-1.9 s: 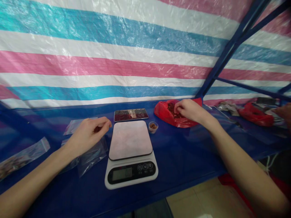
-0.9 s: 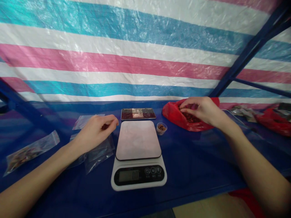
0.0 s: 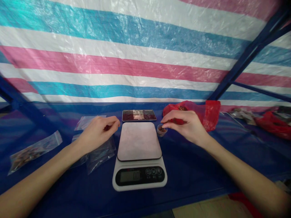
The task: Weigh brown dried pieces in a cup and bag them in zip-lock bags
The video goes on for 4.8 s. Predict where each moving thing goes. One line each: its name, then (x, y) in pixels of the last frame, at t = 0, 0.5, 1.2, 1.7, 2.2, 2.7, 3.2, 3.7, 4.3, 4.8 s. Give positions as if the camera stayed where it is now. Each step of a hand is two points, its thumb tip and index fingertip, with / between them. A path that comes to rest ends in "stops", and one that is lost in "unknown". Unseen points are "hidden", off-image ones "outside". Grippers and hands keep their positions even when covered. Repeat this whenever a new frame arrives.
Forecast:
small clear plastic cup: (162, 131) (162, 131) (162, 131) (162, 131) (162, 131) (162, 131) (162, 131) (166, 133) stops
portion of brown dried pieces: (162, 129) (162, 129) (162, 129) (162, 129) (162, 129) (162, 129) (162, 129) (166, 131) stops
right hand: (162, 124)/(164, 123) (161, 125)/(163, 122) (182, 114)/(178, 117) (170, 120)/(168, 121) (162, 130)/(160, 129) (162, 128)/(160, 128) (166, 121)/(160, 121) (170, 122)/(165, 129) (171, 122)/(169, 130) (184, 116)/(177, 115)

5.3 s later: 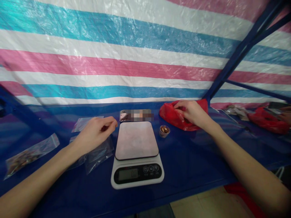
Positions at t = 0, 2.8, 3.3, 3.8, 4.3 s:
right hand: (177, 110)/(174, 111) (168, 119)/(169, 120) (168, 183)/(157, 172) (163, 179)/(160, 180) (166, 181)/(168, 187)

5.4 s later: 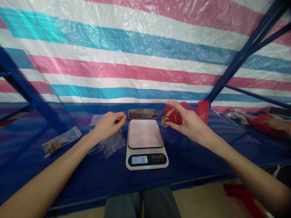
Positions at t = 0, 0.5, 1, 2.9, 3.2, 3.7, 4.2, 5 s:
small clear plastic cup: (166, 121) (147, 127) stops
clear zip-lock bag: hidden hidden hidden (99, 121) (127, 109) (132, 104) (134, 103) (143, 90)
portion of brown dried pieces: (166, 119) (147, 125) stops
left hand: (125, 119)/(122, 125) (125, 119)/(121, 125) (125, 119)/(122, 125) (102, 107)/(101, 114) (129, 96)/(126, 100) (142, 99)/(138, 101) (137, 97)/(134, 100) (148, 87)/(142, 96)
right hand: (165, 123)/(164, 105) (148, 128)/(142, 108) (170, 102)/(165, 101) (168, 106)/(161, 105) (168, 102)/(162, 102) (140, 95)/(144, 101) (139, 94)/(140, 100) (139, 86)/(142, 89)

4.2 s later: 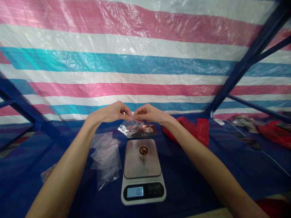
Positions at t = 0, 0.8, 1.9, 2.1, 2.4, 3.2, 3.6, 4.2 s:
clear zip-lock bag: (130, 127) (138, 113) (138, 113) (139, 112) (138, 114) (136, 111) (138, 109) (136, 110)
left hand: (133, 120)/(130, 122) (143, 111)/(137, 119) (138, 116)/(142, 119) (140, 114)/(141, 117) (137, 115)/(138, 121) (139, 118)/(139, 108) (135, 110)/(139, 108) (136, 108)/(138, 108)
right hand: (134, 119)/(136, 123) (134, 111)/(137, 111) (132, 110)/(140, 113) (132, 108)/(140, 111) (131, 110)/(140, 113) (140, 111)/(142, 107) (138, 105)/(142, 105) (138, 109)/(131, 109)

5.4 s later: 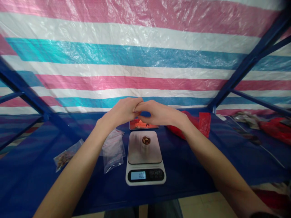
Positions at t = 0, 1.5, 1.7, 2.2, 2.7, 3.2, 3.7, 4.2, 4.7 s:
small clear plastic cup: (146, 142) (132, 130) (127, 126) (115, 121) (164, 127) (168, 138) hidden hidden hidden
clear zip-lock bag: hidden (127, 131) (123, 129) (116, 127) (122, 134) (122, 133) (128, 140) (141, 129) (139, 143)
portion of brown dried pieces: (146, 140) (131, 130) (126, 126) (125, 131) (123, 138) (122, 137) (126, 147) (139, 134) (138, 150)
left hand: (136, 112)/(137, 112) (130, 131)/(129, 129) (128, 129)/(125, 126) (128, 124)/(128, 122) (125, 118)/(128, 120) (130, 128)/(134, 119) (139, 136)/(137, 117) (150, 136)/(149, 130) (142, 128)/(142, 137)
right hand: (140, 117)/(137, 122) (128, 136)/(130, 129) (125, 132)/(126, 125) (118, 119)/(112, 120) (165, 127)/(166, 124) (165, 141)/(170, 142) (142, 131)/(140, 129) (148, 119)/(151, 127) (142, 132)/(147, 139)

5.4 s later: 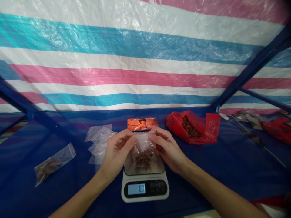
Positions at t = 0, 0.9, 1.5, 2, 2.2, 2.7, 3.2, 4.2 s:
clear zip-lock bag: (144, 151) (147, 161) (145, 158) (145, 159) (144, 158) (141, 146) (60, 146) (62, 155)
portion of brown dried pieces: (144, 159) (147, 169) (144, 164) (145, 166) (144, 164) (139, 153) (56, 157) hidden
left hand: (138, 135)/(138, 146) (145, 146)/(144, 155) (139, 140)/(141, 147) (144, 145)/(144, 153) (140, 140)/(141, 152) (134, 134)/(135, 139) (70, 127)/(66, 123) (112, 124)/(115, 127)
right hand: (147, 136)/(152, 142) (144, 146)/(148, 154) (149, 140)/(156, 150) (145, 146)/(150, 152) (146, 144)/(155, 148) (157, 129)/(155, 136) (170, 113)/(167, 122) (182, 122)/(175, 120)

